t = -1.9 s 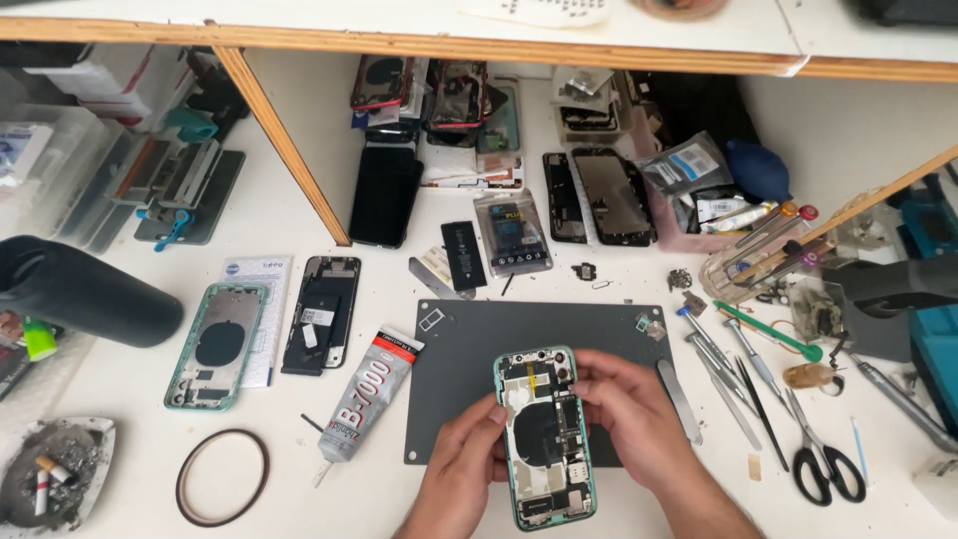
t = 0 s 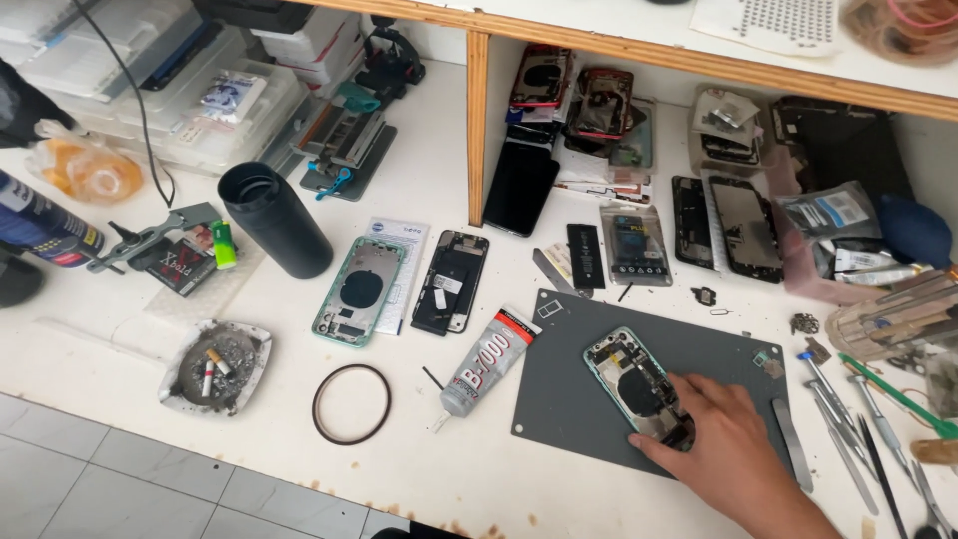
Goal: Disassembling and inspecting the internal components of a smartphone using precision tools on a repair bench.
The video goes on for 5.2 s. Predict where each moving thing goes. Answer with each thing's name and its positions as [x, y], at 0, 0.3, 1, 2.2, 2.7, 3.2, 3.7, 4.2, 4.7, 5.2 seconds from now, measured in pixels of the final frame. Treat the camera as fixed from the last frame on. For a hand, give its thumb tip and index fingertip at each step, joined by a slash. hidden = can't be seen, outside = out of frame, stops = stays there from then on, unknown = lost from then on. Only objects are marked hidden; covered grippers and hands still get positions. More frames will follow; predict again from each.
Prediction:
open green phone chassis with internal components: [639, 392] [642, 395] [647, 400] [647, 400] [647, 400] [647, 400] [656, 407] [662, 405] [652, 404] [646, 402]
small black logic board with white label: [440, 301] [440, 301] [441, 303] [449, 302] [632, 330] [690, 363] [694, 359] [692, 355] [656, 365] [648, 365]
right hand: [636, 439]/[666, 377] [543, 354]/[545, 350] [422, 313]/[446, 296] [442, 313]/[445, 302] [625, 344]/[634, 333] [679, 377]/[683, 368] [678, 364]/[682, 356] [682, 365]/[684, 356] [643, 365]/[645, 356] [637, 365]/[638, 354]

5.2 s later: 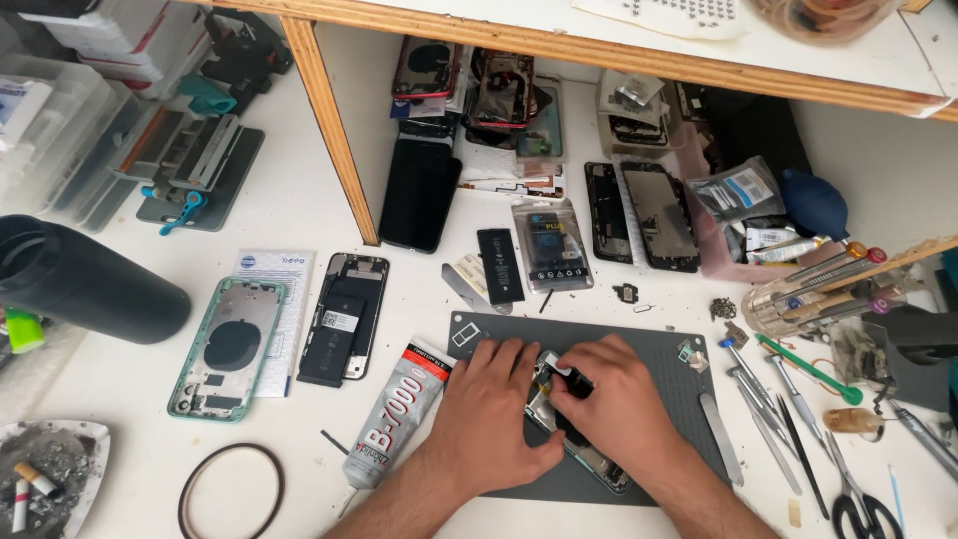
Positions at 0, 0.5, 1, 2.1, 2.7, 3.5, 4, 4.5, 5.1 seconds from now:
open green phone chassis with internal components: [569, 422] [571, 424] [571, 424] [566, 419] [567, 419] [562, 418] [570, 411] [559, 404] [557, 428]
left hand: [560, 434]/[535, 349] [561, 434]/[535, 347] [557, 428]/[531, 356] [558, 424]/[534, 360] [557, 423]/[534, 356] [539, 425]/[537, 364] [540, 412]/[524, 366] [544, 393]/[532, 358] [573, 397]/[561, 408]
right hand: [557, 379]/[557, 367] [554, 383]/[556, 360] [555, 383]/[551, 360] [552, 379]/[549, 363] [555, 379]/[550, 358] [554, 389]/[551, 358] [570, 430]/[591, 364] [564, 454]/[577, 378] [597, 377]/[584, 343]

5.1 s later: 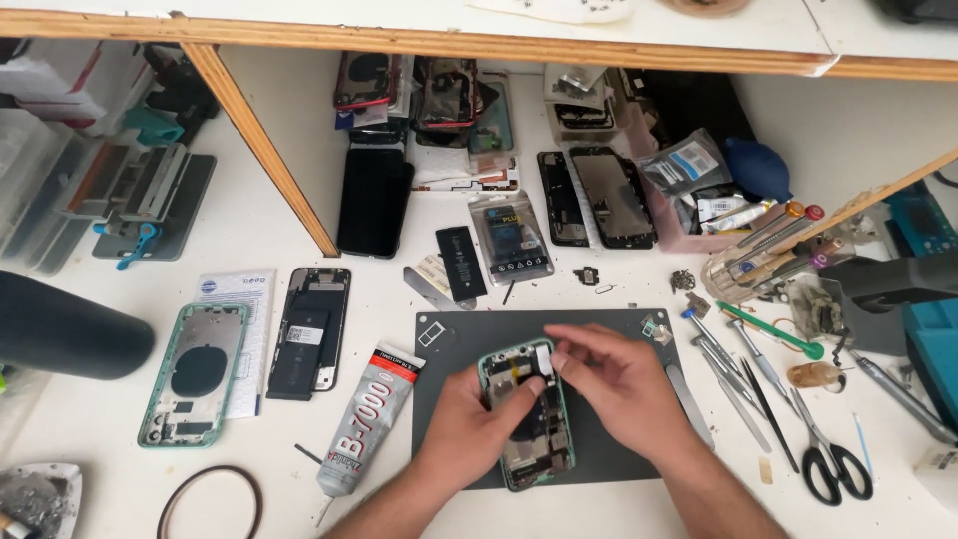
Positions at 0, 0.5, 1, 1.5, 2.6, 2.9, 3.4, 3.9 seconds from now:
small black logic board with white label: [546, 371] [556, 389] [557, 392] [550, 393] [543, 381] [541, 379] [533, 367] [534, 368]
left hand: [536, 383]/[526, 395] [544, 394]/[533, 411] [549, 399]/[549, 395] [542, 389]/[527, 414] [524, 386]/[525, 396] [525, 389]/[526, 386] [518, 380]/[515, 365] [520, 381]/[515, 363]
right hand: [555, 360]/[541, 329] [563, 376]/[547, 354] [566, 383]/[550, 363] [555, 380]/[545, 365] [545, 364]/[533, 347] [547, 368]/[535, 345] [542, 382]/[534, 351] [545, 386]/[529, 354]

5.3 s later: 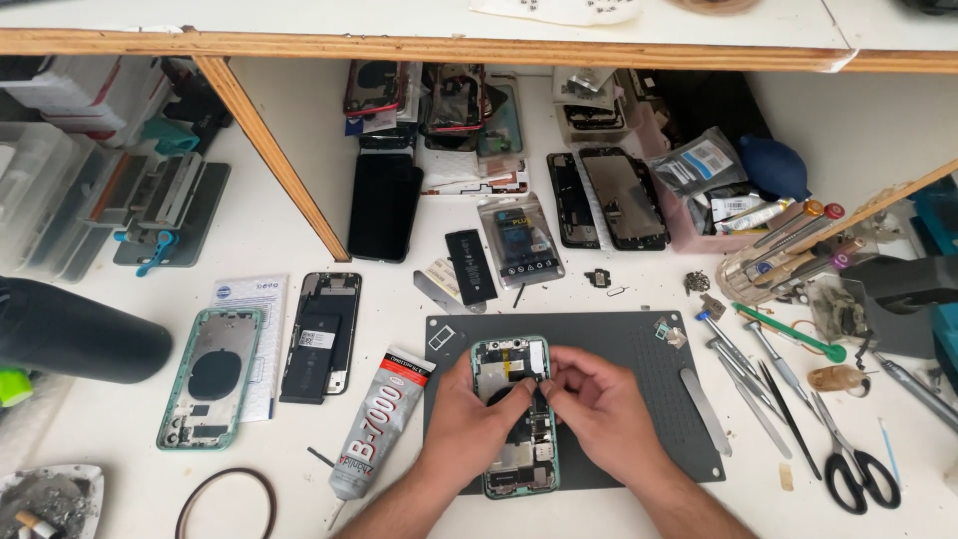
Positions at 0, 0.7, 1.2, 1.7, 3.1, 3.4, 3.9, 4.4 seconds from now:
open green phone chassis with internal components: [516, 418] [511, 415] [514, 415] [515, 416] [517, 414] [508, 408] [503, 403] [503, 378]
small black logic board with white label: [537, 370] [536, 370] [539, 370] [540, 371] [537, 367] [527, 361] [519, 356] [514, 337]
left hand: [528, 381]/[522, 362] [525, 386]/[523, 365] [528, 387]/[526, 363] [530, 389]/[526, 366] [519, 388]/[518, 362] [518, 375]/[507, 352] [511, 367]/[498, 346] [510, 361]/[486, 331]

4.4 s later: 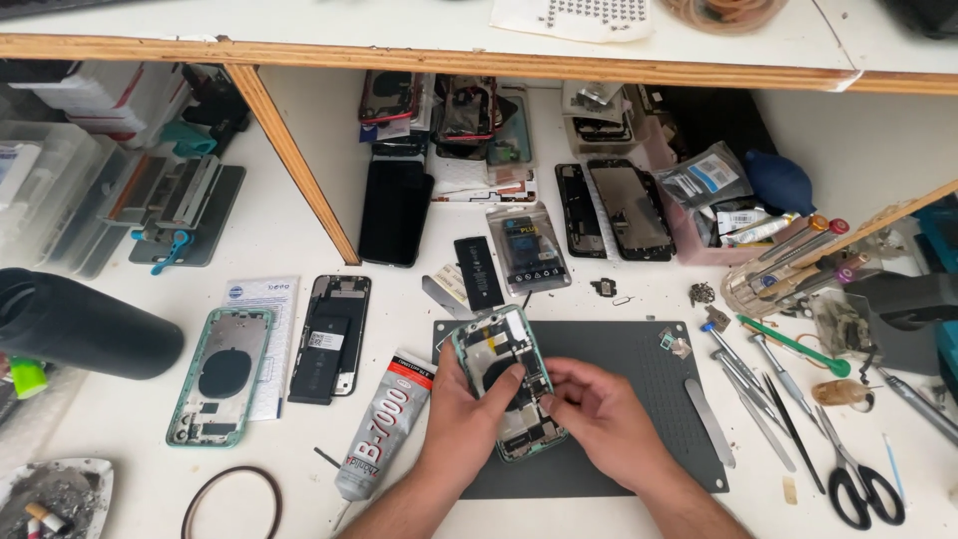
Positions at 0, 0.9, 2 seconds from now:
open green phone chassis with internal components: [509, 383] [515, 366] [516, 363]
small black logic board with white label: [521, 343] [534, 333] [539, 334]
left hand: [516, 366]/[493, 337] [534, 383]/[511, 339] [536, 387]/[516, 353]

